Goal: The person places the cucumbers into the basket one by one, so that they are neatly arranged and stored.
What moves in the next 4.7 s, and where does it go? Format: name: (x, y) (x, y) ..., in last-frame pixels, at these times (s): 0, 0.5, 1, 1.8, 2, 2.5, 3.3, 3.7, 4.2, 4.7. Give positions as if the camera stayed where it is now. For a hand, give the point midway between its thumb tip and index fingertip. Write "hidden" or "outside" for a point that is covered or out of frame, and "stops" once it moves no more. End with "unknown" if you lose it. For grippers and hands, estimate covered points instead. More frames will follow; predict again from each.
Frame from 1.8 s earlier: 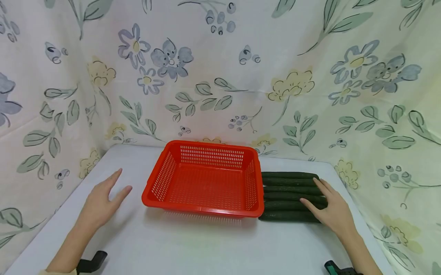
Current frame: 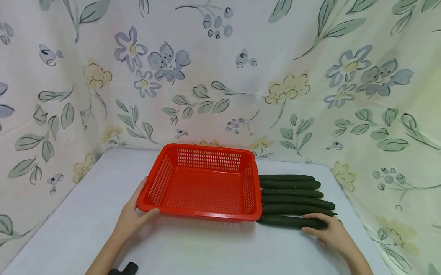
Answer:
dark green cucumber: (297, 222) (297, 221) (297, 221) (302, 211) (305, 203) (305, 181) (261, 162) (241, 151) (218, 140) (199, 142)
right hand: (303, 224) (302, 223) (305, 223) (316, 214) (319, 206) (316, 185) (271, 165) (250, 152) (229, 141) (210, 142)

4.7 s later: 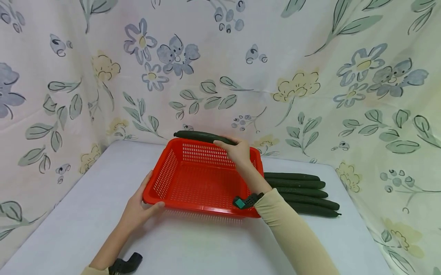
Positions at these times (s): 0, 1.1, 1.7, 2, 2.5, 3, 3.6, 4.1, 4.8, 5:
dark green cucumber: (206, 137) (208, 160) (210, 168) stops
right hand: (216, 139) (212, 161) (212, 162) (212, 157) (215, 152) (215, 152) (221, 160) (236, 165) (270, 173) (279, 178)

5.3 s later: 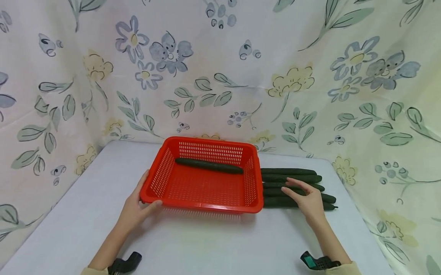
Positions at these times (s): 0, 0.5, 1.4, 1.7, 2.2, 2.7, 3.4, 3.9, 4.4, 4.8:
dark green cucumber with stem: (294, 202) (294, 202) (297, 198) (296, 199) (297, 202) (299, 205) (300, 201) (298, 202) (306, 196) (311, 193)
right hand: (286, 184) (306, 194) (296, 199) (296, 202) (294, 208) (294, 207) (296, 207) (297, 205) (308, 198) (310, 192)

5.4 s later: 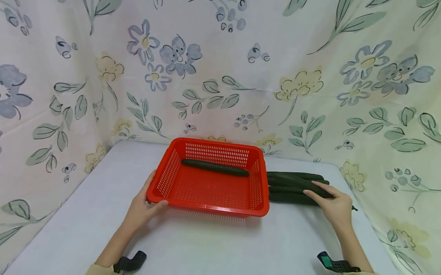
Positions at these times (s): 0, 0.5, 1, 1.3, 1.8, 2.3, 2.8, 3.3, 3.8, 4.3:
dark green cucumber with stem: (311, 187) (301, 180) (285, 173) (278, 168) (267, 158) (256, 146) (231, 139) (218, 140) (216, 150) (214, 164)
right hand: (311, 187) (300, 180) (282, 172) (275, 168) (264, 158) (252, 147) (228, 140) (214, 141) (211, 149) (210, 163)

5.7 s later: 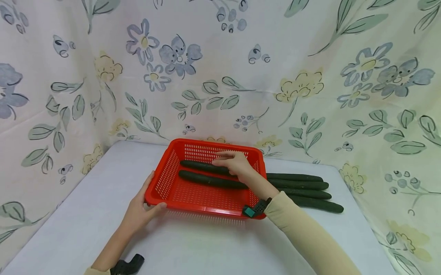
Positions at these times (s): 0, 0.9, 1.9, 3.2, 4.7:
right hand: (213, 158) (254, 162) (318, 195) (308, 206) (309, 206)

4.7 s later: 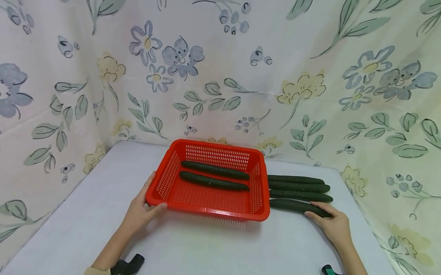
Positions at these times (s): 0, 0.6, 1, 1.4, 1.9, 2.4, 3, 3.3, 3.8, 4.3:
dark green cucumber: (307, 208) (308, 202) (309, 196) (314, 192) (308, 185) (294, 172) (273, 157) (266, 149) (251, 138) (229, 133)
right hand: (310, 208) (312, 204) (317, 201) (324, 197) (319, 191) (304, 175) (283, 159) (276, 152) (261, 139) (239, 136)

